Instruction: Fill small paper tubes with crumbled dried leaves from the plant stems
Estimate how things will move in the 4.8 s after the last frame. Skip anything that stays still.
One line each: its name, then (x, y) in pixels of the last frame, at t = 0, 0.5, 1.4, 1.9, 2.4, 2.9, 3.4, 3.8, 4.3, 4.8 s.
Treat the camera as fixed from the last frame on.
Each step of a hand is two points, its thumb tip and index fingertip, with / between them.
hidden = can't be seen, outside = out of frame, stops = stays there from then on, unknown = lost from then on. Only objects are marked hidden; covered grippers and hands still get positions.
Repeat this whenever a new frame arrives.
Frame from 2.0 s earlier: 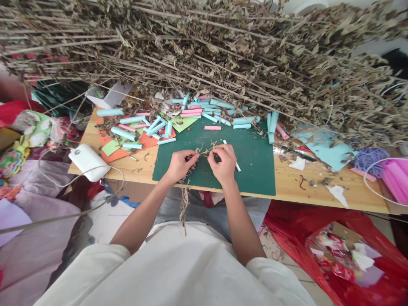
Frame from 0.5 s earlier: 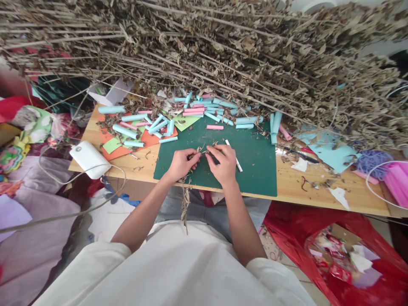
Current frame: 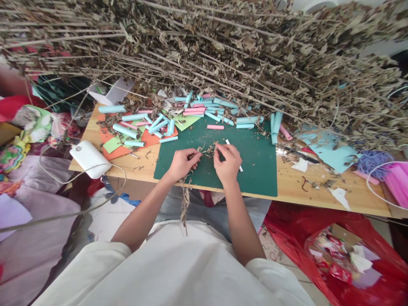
dried leafy plant sprig: (188, 174) (189, 174) (189, 175) (184, 168) (191, 169) (195, 170) stops
left hand: (202, 154)/(199, 161) (202, 154)/(199, 162) (202, 155)/(199, 163) (193, 143)/(196, 151) (204, 148)/(204, 146) (207, 149)/(206, 149) stops
right hand: (217, 151)/(214, 146) (207, 155)/(205, 156) (206, 156)/(203, 157) (217, 150)/(214, 149) (215, 149)/(214, 144) (214, 149)/(211, 150) (220, 147)/(217, 149) (210, 151)/(208, 151) (212, 151)/(215, 143) (214, 150)/(211, 149)

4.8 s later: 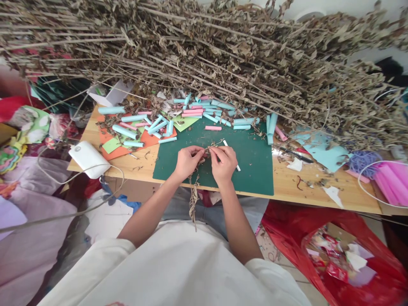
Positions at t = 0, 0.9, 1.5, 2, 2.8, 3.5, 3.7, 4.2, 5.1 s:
dried leafy plant sprig: (195, 171) (197, 169) (200, 169) (198, 168) (199, 167) (204, 167) stops

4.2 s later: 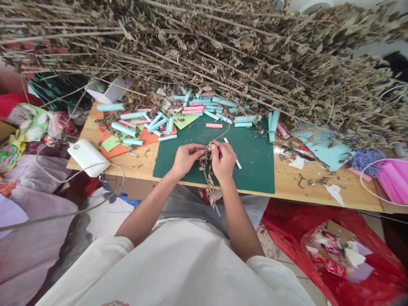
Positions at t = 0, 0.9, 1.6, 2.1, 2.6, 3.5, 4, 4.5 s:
right hand: (213, 146)/(211, 143) (210, 149)/(209, 147) (216, 147)/(213, 146) (211, 150)/(207, 151) (210, 149)/(208, 152) (210, 149)/(207, 150) (215, 148)/(211, 150) (208, 150)/(206, 148)

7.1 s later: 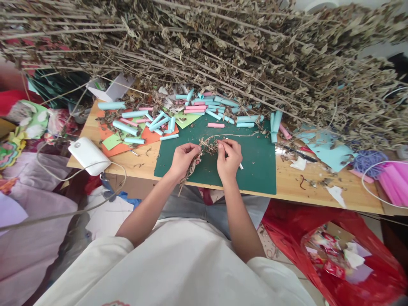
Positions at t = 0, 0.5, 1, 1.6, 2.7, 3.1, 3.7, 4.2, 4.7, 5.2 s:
dried leafy plant sprig: (200, 150) (203, 151) (198, 150) (198, 150) (203, 151) (204, 151) (199, 150) (207, 153) (203, 156) (202, 154)
left hand: (203, 148)/(200, 151) (207, 150)/(204, 153) (203, 147)/(200, 150) (201, 146)/(200, 149) (206, 149)/(204, 152) (206, 150)/(204, 154) (201, 141)/(202, 145) (213, 157)/(213, 145) (202, 160)/(199, 162) (199, 158)/(200, 156)
right hand: (221, 145)/(216, 142) (215, 147)/(211, 146) (226, 146)/(223, 145) (218, 146)/(215, 142) (214, 148)/(214, 141) (216, 148)/(213, 148) (225, 149)/(220, 145) (231, 138)/(227, 143) (230, 140)/(227, 138) (215, 147)/(215, 146)

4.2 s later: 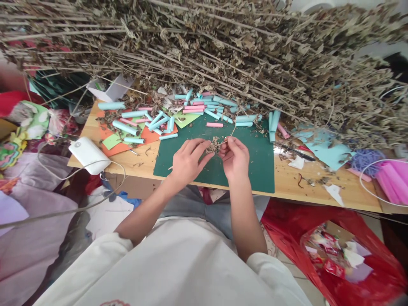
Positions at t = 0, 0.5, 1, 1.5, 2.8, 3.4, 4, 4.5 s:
left hand: (211, 155)/(211, 144) (201, 159)/(198, 161) (198, 157)/(199, 155) (196, 155)/(197, 154) (198, 156)/(199, 154) (201, 151)/(200, 154) (208, 150)/(204, 155) (207, 149)/(203, 155)
right hand: (229, 136)/(225, 142) (229, 139)/(225, 137) (213, 146)/(214, 145) (224, 143)/(221, 144) (216, 146)/(213, 139) (215, 149)/(213, 138) (216, 147)/(213, 149) (213, 149)/(210, 151)

